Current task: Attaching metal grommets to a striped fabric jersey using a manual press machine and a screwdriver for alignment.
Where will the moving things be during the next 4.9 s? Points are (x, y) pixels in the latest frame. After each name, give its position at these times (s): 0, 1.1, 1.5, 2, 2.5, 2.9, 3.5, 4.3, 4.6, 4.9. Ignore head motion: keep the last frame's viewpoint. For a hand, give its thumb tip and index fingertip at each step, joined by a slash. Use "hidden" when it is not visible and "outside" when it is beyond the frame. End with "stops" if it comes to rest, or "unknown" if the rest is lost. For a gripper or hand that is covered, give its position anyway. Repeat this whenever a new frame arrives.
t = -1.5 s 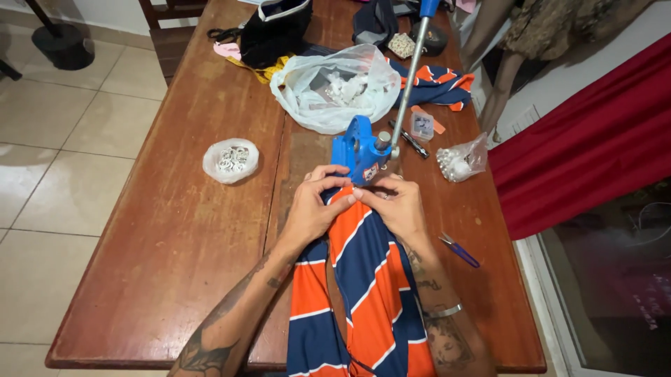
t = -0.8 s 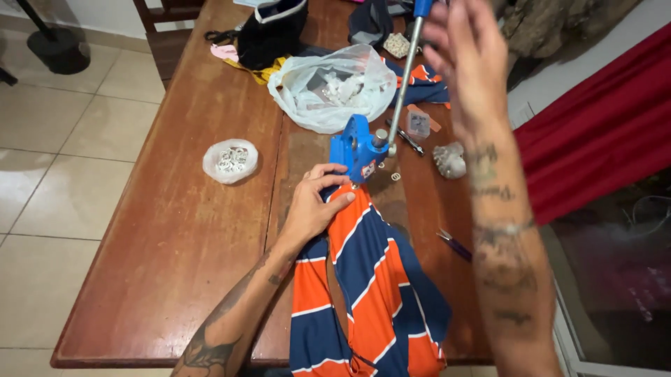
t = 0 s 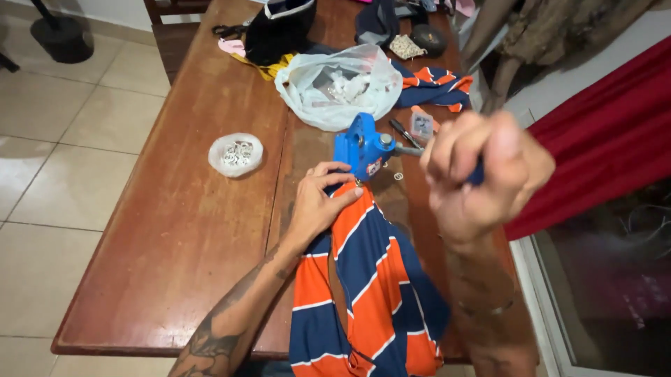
orange and navy striped jersey: (365, 285) (354, 279) (351, 281) (352, 280) (355, 277) (368, 281) (370, 278) (367, 286) (379, 311) (448, 371)
metal press lever with blue grip: (435, 157) (408, 199) (403, 204) (404, 209) (413, 205) (447, 107) (428, 69) stops
left hand: (360, 191)/(356, 180) (361, 188)/(357, 178) (359, 188)/(356, 177) (362, 188)/(358, 177) (362, 188)/(357, 177) (363, 189)/(358, 179) (343, 182)/(337, 164) (341, 192)/(337, 195) (342, 244)/(329, 240) (399, 286)/(365, 307)
right hand: (497, 134)/(460, 175) (408, 277)/(414, 285) (398, 296)/(410, 294) (397, 312)/(405, 296) (401, 274)/(427, 291) outside/(477, 59) (430, 100)/(420, 99) (389, 200)/(383, 205) (438, 231)/(431, 236) (559, 284)/(547, 290)

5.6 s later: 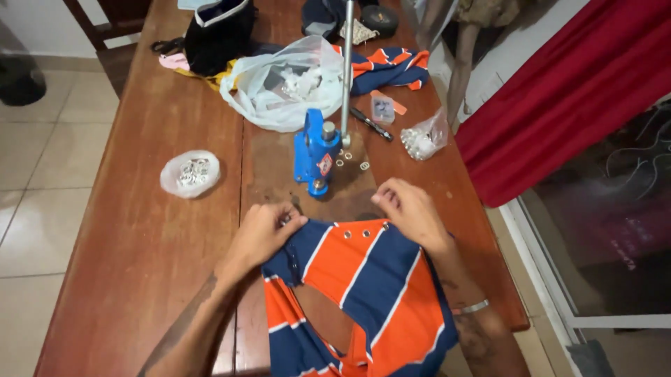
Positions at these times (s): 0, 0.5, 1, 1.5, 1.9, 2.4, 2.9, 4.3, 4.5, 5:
orange and navy striped jersey: (362, 293) (356, 291) (363, 295) (362, 293) (362, 293) (360, 291) (360, 294) (343, 297) (349, 298) (341, 275)
small clear bag of grommets: (424, 138) (424, 138) (424, 138) (411, 141) stops
left hand: (307, 221)/(300, 223) (309, 238)/(308, 236) (312, 252)/(312, 249) (313, 249)/(312, 245) (311, 249)/(311, 247) (312, 247)/(311, 244) (312, 246)/(312, 244) (305, 224)/(304, 230) (300, 208)/(302, 219) (288, 175)/(289, 185)
right hand: (375, 201)/(379, 196) (378, 158)/(377, 149) (464, 159)/(459, 154) (418, 142)/(423, 134) (414, 152)/(408, 141) (418, 153)/(413, 148) (415, 164)/(416, 155) (336, 218)/(332, 208) (348, 218)/(346, 217) (333, 177)/(333, 180)

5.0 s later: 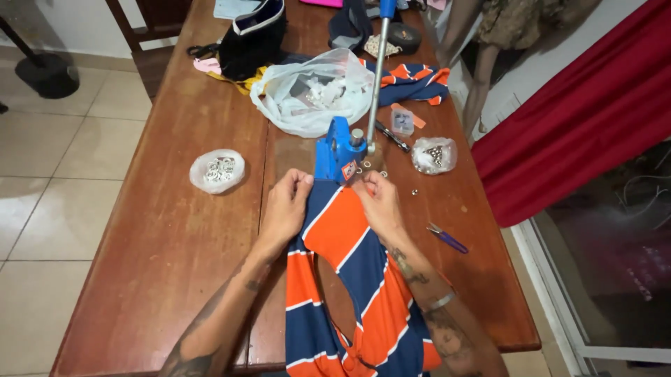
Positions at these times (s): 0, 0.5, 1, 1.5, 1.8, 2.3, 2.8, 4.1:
small metal washer ring: (383, 174) (383, 174) (383, 174) (383, 174) (383, 174) (383, 171) (351, 188) hidden
right hand: (353, 181)/(353, 184) (354, 184)/(354, 184) (375, 177)/(376, 172) (390, 173)/(392, 172) (390, 172)/(390, 171) (391, 168)/(391, 168) (363, 192)/(363, 187) (338, 192)/(341, 183)

